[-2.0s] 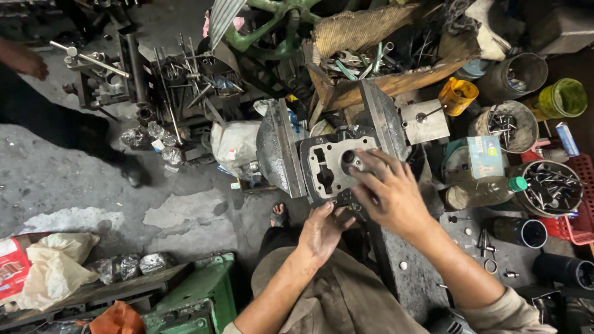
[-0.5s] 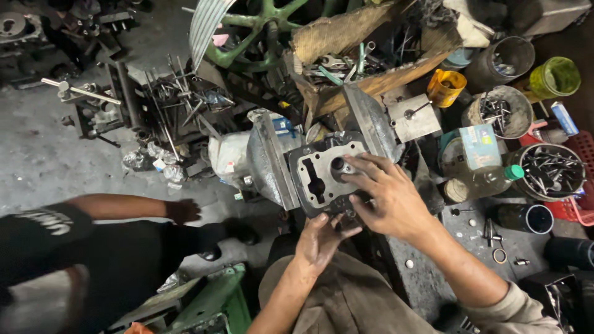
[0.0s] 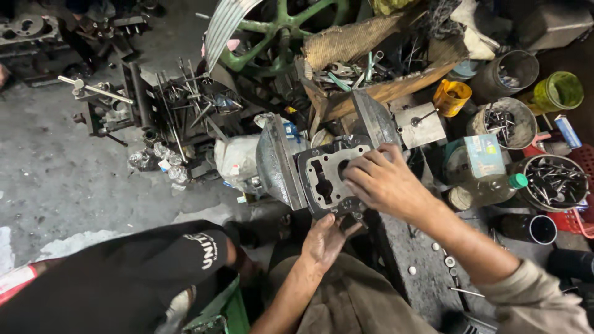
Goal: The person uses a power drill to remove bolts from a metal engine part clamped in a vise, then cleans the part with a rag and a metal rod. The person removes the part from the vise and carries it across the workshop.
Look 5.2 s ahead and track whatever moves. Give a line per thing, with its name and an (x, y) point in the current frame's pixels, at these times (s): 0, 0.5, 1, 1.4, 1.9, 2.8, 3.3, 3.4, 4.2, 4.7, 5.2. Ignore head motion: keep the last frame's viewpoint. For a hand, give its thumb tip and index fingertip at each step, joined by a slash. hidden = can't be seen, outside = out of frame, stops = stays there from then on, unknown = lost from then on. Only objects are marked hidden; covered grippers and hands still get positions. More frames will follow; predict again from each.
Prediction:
steel engine valve: (385, 156) (413, 143) (437, 130) (434, 131) stops
steel engine valve: (420, 119) (420, 119) (420, 119) (420, 119) (433, 151) (349, 169) (348, 174) stops
left hand: (333, 216)/(343, 202) (323, 241)/(331, 228) (231, 166)/(242, 159) (297, 137)/(303, 133) (339, 134)/(334, 129) (344, 121)/(328, 127) (347, 124)/(327, 135) (348, 126)/(326, 136) (344, 129)/(325, 127) stops
right hand: (347, 186)/(348, 174) (575, 59)/(574, 55) (429, 130)/(446, 116) (429, 109)/(435, 107) (431, 166)/(468, 133) (358, 183)/(362, 187) (359, 177)/(363, 179) (353, 193)/(352, 183) (344, 190)/(345, 173) (344, 194)/(347, 175) (351, 193)/(346, 177)

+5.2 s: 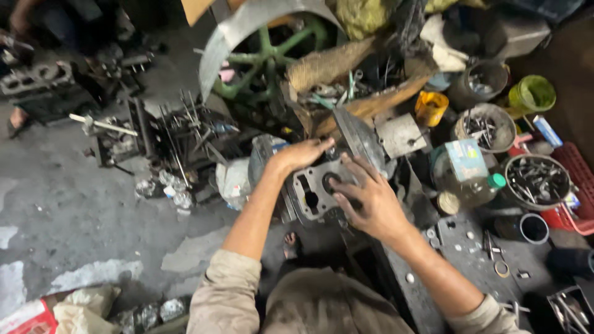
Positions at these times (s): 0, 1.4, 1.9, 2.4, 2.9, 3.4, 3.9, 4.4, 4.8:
steel engine valve: (331, 182) (328, 182) (326, 177) (433, 114) (396, 127) stops
steel vise handle rod: (217, 155) (217, 155) (217, 155) (217, 155) (224, 151) (243, 195) (259, 218) (223, 170) (247, 200)
left hand: (331, 142)/(316, 142) (335, 138)/(322, 137) (328, 137)/(314, 134) (328, 132)/(322, 130) (230, 175)/(232, 158) (257, 191)/(261, 183) (273, 231)/(275, 232) (227, 171)/(190, 144) (257, 192)/(263, 199)
right hand: (336, 198)/(330, 184) (338, 195)/(340, 179) (334, 197)/(330, 181) (418, 106)/(419, 99) (428, 123)/(432, 118) (348, 223)/(364, 203) (338, 222)/(342, 201) (337, 223)/(338, 200) (339, 228)/(343, 208)

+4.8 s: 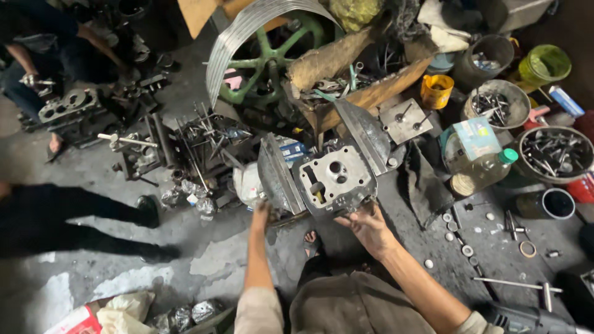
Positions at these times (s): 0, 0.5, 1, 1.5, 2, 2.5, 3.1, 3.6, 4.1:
finned metal cylinder head: (334, 180) (368, 230) (404, 284) (401, 294) (448, 327) outside (492, 330) (460, 308) (422, 281)
steel vise handle rod: (263, 202) (251, 177) stops
left hand: (271, 193)/(278, 200) (297, 260)/(280, 243) (345, 232)/(351, 199) (327, 224)/(336, 202) outside outside outside (387, 327)/outside (381, 299)/(362, 276)
right hand: (353, 218)/(355, 198) (403, 271)/(390, 236) (489, 299)/(414, 270) (463, 276)/(411, 262) (440, 252)/(400, 248) (468, 226)/(409, 204) (489, 221)/(440, 217) (516, 241)/(451, 210) (470, 246)/(422, 204)

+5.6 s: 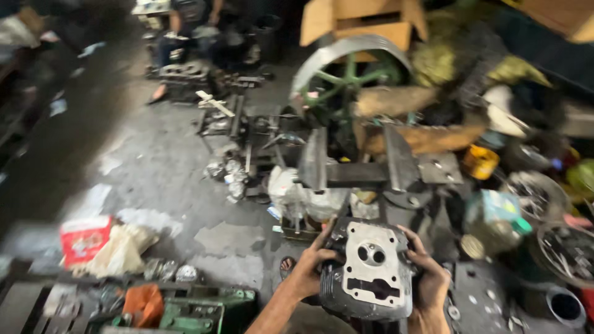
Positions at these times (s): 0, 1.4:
finned metal cylinder head: (369, 269) (152, 250)
left hand: (344, 275)/(340, 259) (137, 276)/(122, 270)
right hand: (414, 254)/(396, 225) (249, 178)/(248, 187)

